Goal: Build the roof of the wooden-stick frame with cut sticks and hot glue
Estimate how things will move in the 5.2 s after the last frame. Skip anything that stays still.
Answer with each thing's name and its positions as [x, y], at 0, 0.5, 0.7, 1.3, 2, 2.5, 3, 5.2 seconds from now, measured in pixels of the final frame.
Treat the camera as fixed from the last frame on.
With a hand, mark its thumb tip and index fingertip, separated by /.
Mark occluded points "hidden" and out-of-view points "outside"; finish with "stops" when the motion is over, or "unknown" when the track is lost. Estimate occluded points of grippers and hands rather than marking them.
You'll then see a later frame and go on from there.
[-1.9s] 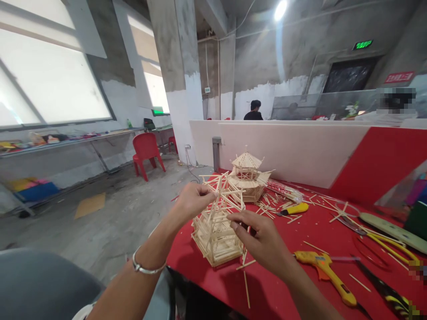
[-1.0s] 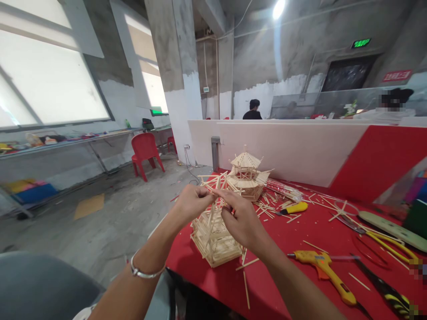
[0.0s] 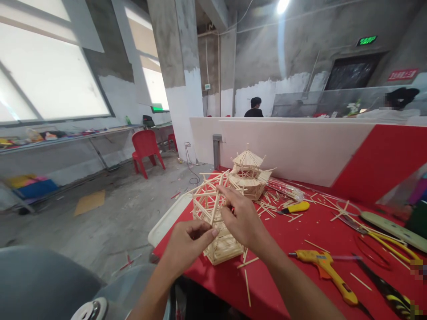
thin wooden stick: [216, 204] [216, 204] [215, 204] [215, 204] [216, 204] [215, 204] [215, 204] [215, 195]
left hand: [218, 231]/[209, 244] [215, 228]/[213, 241] [214, 227]/[212, 239] [214, 226]/[211, 241] [213, 226]/[209, 241] [214, 225]/[210, 242] [213, 225]/[209, 242] [198, 257]/[200, 250]
right hand: [228, 208]/[213, 185] [227, 208]/[213, 185] [226, 208]/[212, 185] [226, 208]/[212, 185] [227, 208]/[212, 185] [227, 208]/[212, 185] [227, 209]/[212, 184] [244, 219]/[239, 212]

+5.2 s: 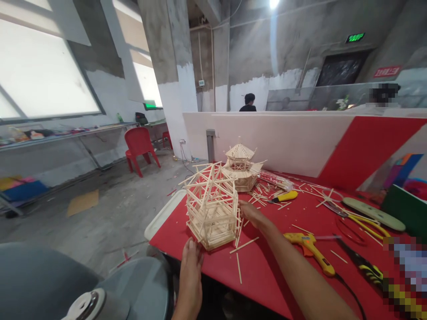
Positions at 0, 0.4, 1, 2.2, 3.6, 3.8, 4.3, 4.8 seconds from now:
yellow hot glue gun: [307, 244] [307, 244] [307, 244] hidden [274, 195] [259, 181] [245, 168] [235, 181]
thin wooden stick: [239, 268] [239, 268] [239, 268] [262, 272] [195, 225] [194, 221] [196, 209] [188, 194]
left hand: [191, 243]/[193, 237] [181, 221]/[189, 220] [198, 240]/[198, 240] [271, 262]/[265, 272] [196, 217]/[199, 220] [197, 213]/[198, 220] [200, 198]/[195, 214] [192, 187]/[190, 196]

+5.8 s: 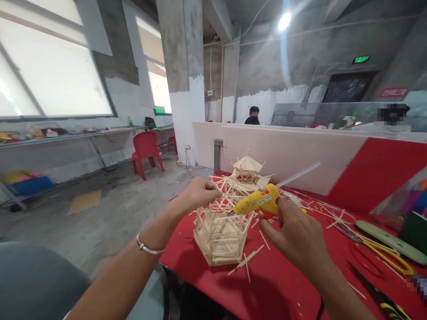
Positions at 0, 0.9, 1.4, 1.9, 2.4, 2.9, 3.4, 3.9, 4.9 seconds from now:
yellow hot glue gun: [262, 202] [244, 198] [244, 199] [244, 198] [244, 198] [250, 196] [260, 176] [256, 170] [256, 171]
thin wooden stick: [212, 199] [207, 201] [206, 201] [207, 201] [206, 202] [206, 201] [218, 197] [217, 194] [218, 193]
left hand: [223, 196]/[216, 203] [214, 194]/[206, 204] [213, 195]/[206, 205] [214, 196]/[206, 205] [213, 195]/[206, 205] [213, 195]/[206, 205] [224, 198]/[211, 210] [223, 196]/[215, 205] [224, 195]/[217, 204]
right hand: [264, 215]/[273, 210] [254, 210]/[256, 201] [254, 210]/[256, 203] [255, 210]/[257, 203] [256, 210]/[257, 203] [259, 207]/[262, 202] [265, 189]/[273, 183] [263, 182]/[269, 175] [266, 183]/[268, 175]

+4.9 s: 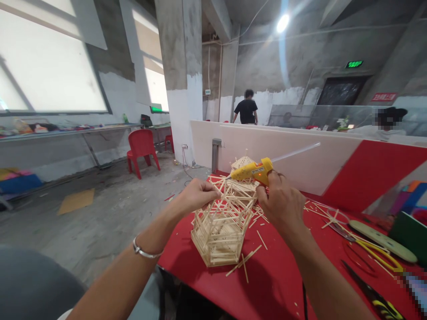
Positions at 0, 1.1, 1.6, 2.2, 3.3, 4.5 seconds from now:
yellow hot glue gun: [256, 172] [311, 269] [321, 273] [321, 273] [321, 273] [316, 271]
right hand: [265, 183]/[267, 176] [308, 262]/[315, 267] [242, 209]/[222, 190] [232, 201]/[217, 186] [232, 201]/[217, 185] [314, 283]/[319, 282]

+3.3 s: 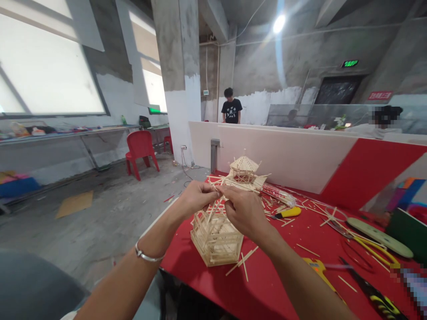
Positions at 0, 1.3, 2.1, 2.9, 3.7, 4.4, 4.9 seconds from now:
yellow hot glue gun: [317, 269] [315, 269] [284, 217] [245, 201] [278, 214] [317, 286] [313, 285]
right hand: [230, 201]/[216, 186] [313, 281]/[318, 280] [280, 239]/[285, 233] [252, 216]/[255, 203] [267, 230]/[280, 224] [329, 300]/[324, 301] [304, 277]/[301, 273]

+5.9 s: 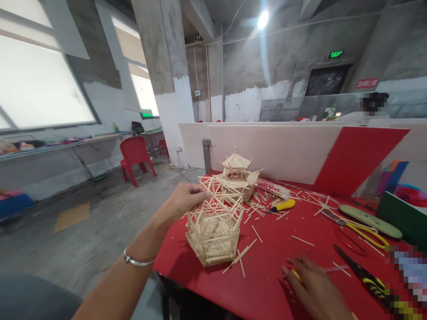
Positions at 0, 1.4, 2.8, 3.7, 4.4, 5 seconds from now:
right hand: [288, 268]/[285, 265] [288, 270]/[287, 267] [287, 273]/[285, 271] [292, 276]/[285, 259] [290, 274]/[286, 259] [295, 276]/[287, 261]

